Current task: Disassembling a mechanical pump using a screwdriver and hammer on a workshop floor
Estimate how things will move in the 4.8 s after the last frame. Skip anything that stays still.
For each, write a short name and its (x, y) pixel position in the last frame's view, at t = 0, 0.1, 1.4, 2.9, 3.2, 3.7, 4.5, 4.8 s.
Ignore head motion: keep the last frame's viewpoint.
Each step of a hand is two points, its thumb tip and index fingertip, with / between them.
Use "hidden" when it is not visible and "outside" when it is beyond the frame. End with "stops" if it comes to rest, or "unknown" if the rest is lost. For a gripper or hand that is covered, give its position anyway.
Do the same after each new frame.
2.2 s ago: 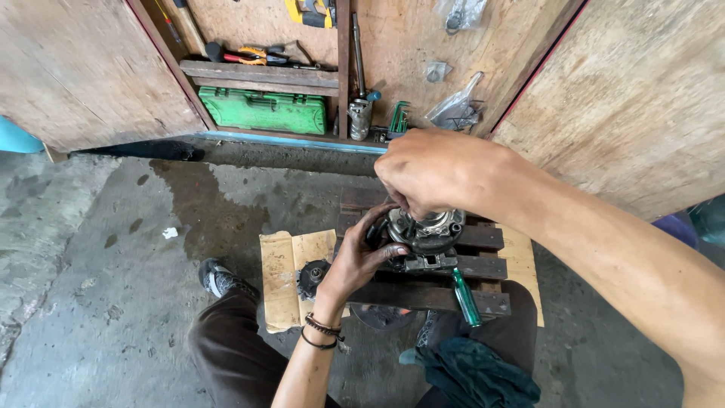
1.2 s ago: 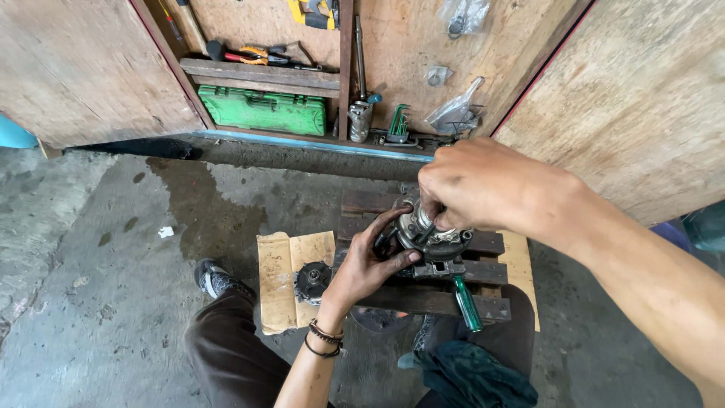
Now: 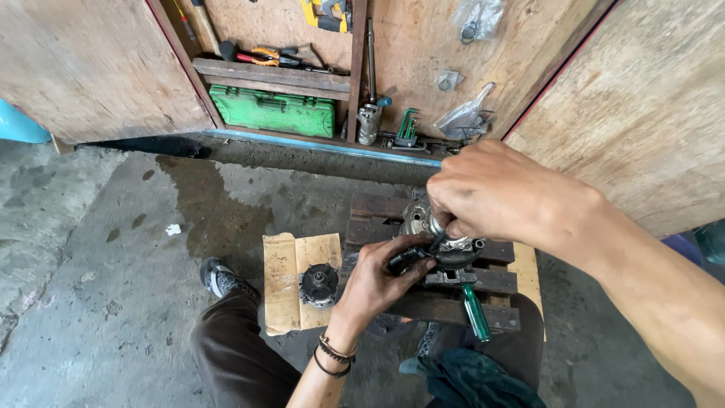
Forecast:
long dark bolt: (441, 236) (443, 235) (439, 207) (455, 218) (451, 215) (451, 212) (442, 213) (443, 210)
long dark bolt: (403, 258) (406, 258) (395, 247) (398, 257) (398, 255) (400, 245) (392, 244) (391, 247)
long dark bolt: (407, 263) (409, 262) (399, 251) (401, 262) (402, 259) (403, 249) (395, 249) (394, 252)
left hand: (431, 266)/(431, 242) (431, 267)/(432, 244) (433, 260)/(420, 211) (429, 265)/(427, 229) (422, 259)/(423, 240) (419, 253)/(424, 240) stops
right hand: (453, 232)/(460, 225) (460, 229)/(470, 227) (427, 164)/(433, 210) (457, 195)/(459, 226) (459, 181)/(452, 213) (451, 183)/(453, 220) (428, 194)/(423, 209) (441, 201)/(440, 223)

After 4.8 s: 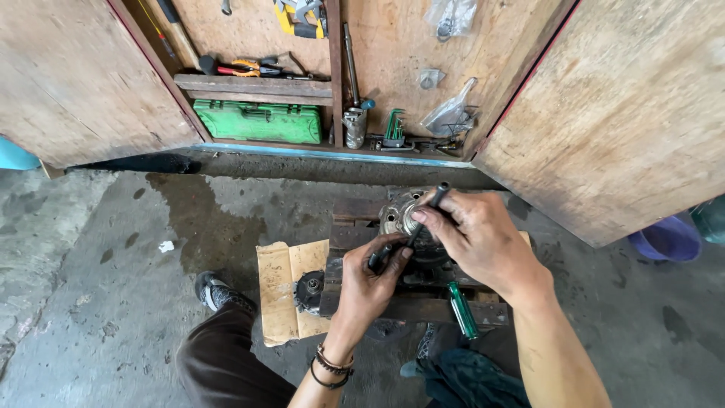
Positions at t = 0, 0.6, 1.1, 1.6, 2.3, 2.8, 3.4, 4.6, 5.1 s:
long dark bolt: (426, 216) (430, 227) (424, 221) (425, 218) (425, 218) (482, 189) (485, 207) (464, 314) (451, 313)
long dark bolt: (381, 256) (383, 260) (381, 261) (359, 266) (366, 266) (367, 268) (365, 276) (389, 332) (388, 327)
long dark bolt: (384, 261) (386, 265) (385, 266) (362, 271) (369, 271) (371, 273) (368, 281) (386, 337) (386, 332)
left hand: (409, 254)/(408, 246) (411, 256)/(411, 250) (412, 258)/(409, 250) (395, 259)/(383, 235) (409, 262)/(391, 232) (409, 262)/(395, 233) (408, 269)/(400, 245) (415, 339)/(421, 310) (421, 330)/(409, 310)
right hand: (423, 208)/(425, 230) (434, 219)/(433, 233) (427, 207)/(426, 227) (427, 196)/(414, 212) (427, 193)/(410, 217) (527, 151)/(495, 178) (534, 180)/(509, 196) (515, 296)/(453, 312) (460, 320)/(450, 304)

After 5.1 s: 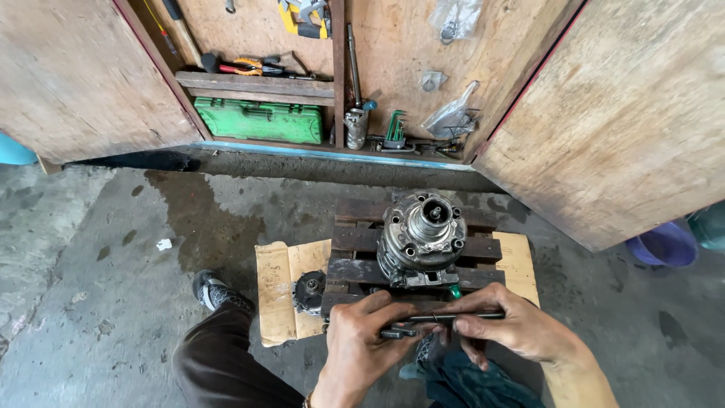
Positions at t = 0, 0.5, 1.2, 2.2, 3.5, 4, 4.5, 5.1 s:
long dark bolt: (455, 317) (458, 316) (515, 262) (406, 200) (397, 222) stops
long dark bolt: (393, 331) (394, 335) (360, 311) (375, 277) (373, 276) (373, 279) (348, 326) (368, 332)
long dark bolt: (391, 335) (392, 338) (361, 315) (375, 281) (374, 280) (374, 284) (344, 331) (363, 331)
left hand: (426, 334)/(414, 314) (419, 333)/(401, 322) (403, 308)/(390, 281) (406, 278)/(387, 246) (406, 278)/(385, 246) (404, 278)/(384, 247) (291, 304)/(330, 307) (306, 312)/(335, 297)
right hand: (465, 325)/(454, 309) (462, 327)/(434, 315) (506, 284)/(524, 274) (424, 207)/(438, 195) (423, 212)/(392, 216) (398, 216)/(415, 210) (409, 369)/(406, 328) (419, 353)/(420, 352)

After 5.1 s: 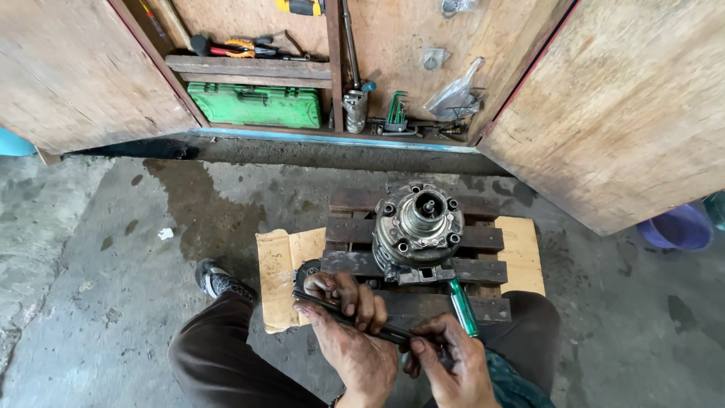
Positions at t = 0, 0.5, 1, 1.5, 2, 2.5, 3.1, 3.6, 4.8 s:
long dark bolt: (362, 322) (385, 296) (402, 299) (522, 263) (471, 120) (429, 145) (417, 148) (421, 158) (410, 163)
long dark bolt: (356, 322) (375, 287) (396, 276) (331, 267) (359, 253) (367, 263) stops
left hand: (296, 303)/(327, 287) (362, 270)/(389, 246) (411, 279)/(434, 264) (339, 257)/(353, 248) (373, 246)/(371, 235) (384, 260)/(377, 243) (381, 257)/(375, 243) (381, 257)/(377, 242) (379, 252)/(374, 239)
right hand: (415, 342)/(416, 340) (416, 332)/(412, 326) (417, 332)/(409, 320) (588, 270)/(571, 262) (520, 94)/(512, 86) (465, 127)/(471, 122) (450, 136)/(446, 125) (458, 155)/(457, 145) (443, 142)/(471, 162)

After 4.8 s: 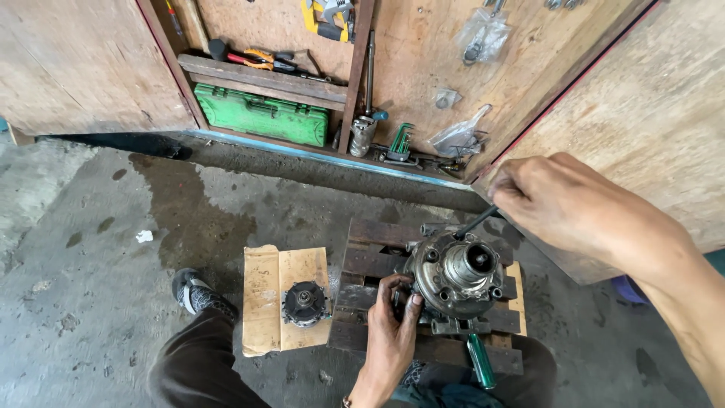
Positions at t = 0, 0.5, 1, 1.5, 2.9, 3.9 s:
long dark bolt: (479, 219) (457, 227) (461, 232) stops
long dark bolt: (400, 299) (400, 300) (399, 297) (400, 297) (390, 301) (511, 282)
left hand: (417, 295)/(411, 280) (419, 297)/(412, 282) (419, 295)/(413, 280) (418, 293)/(414, 279) (388, 292)/(402, 278) (453, 332)/(405, 269)
right hand: (505, 198)/(536, 223) (480, 231)/(459, 211) (469, 242)/(469, 239) (467, 241)/(469, 228) (485, 201)/(495, 185) (586, 296)/(568, 278)

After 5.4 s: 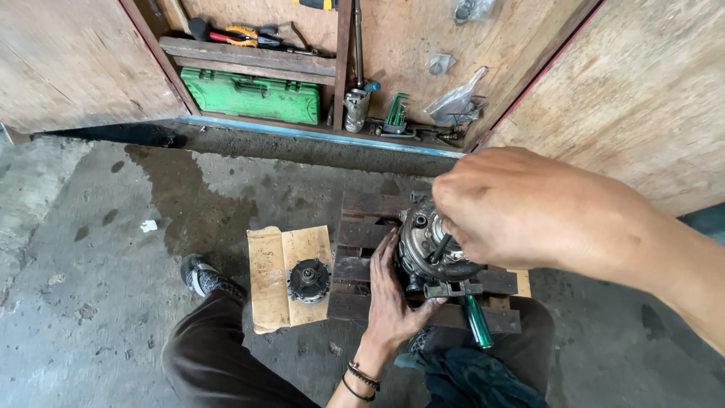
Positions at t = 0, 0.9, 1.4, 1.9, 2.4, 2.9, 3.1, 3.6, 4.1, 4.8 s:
long dark bolt: (443, 246) (456, 255) (452, 250) (444, 250) (444, 250) (446, 252) (445, 252) (442, 247) (434, 239) (441, 236)
left hand: (450, 297)/(399, 235) (440, 290)/(395, 236) (440, 289)/(396, 235) (438, 291)/(394, 233) (477, 290)/(419, 194) (455, 279)/(438, 201) (455, 281)/(438, 201) (455, 278)/(439, 196) (447, 280)/(424, 182) (460, 272)/(434, 183)
right hand: (484, 234)/(499, 242) (487, 264)/(483, 262) (470, 239)/(497, 246) (467, 245)/(486, 246) (474, 247)/(480, 238) (472, 244)/(498, 237) (471, 245)/(481, 234) (467, 233)/(500, 226) (454, 223)/(471, 210) (451, 210)/(457, 191)

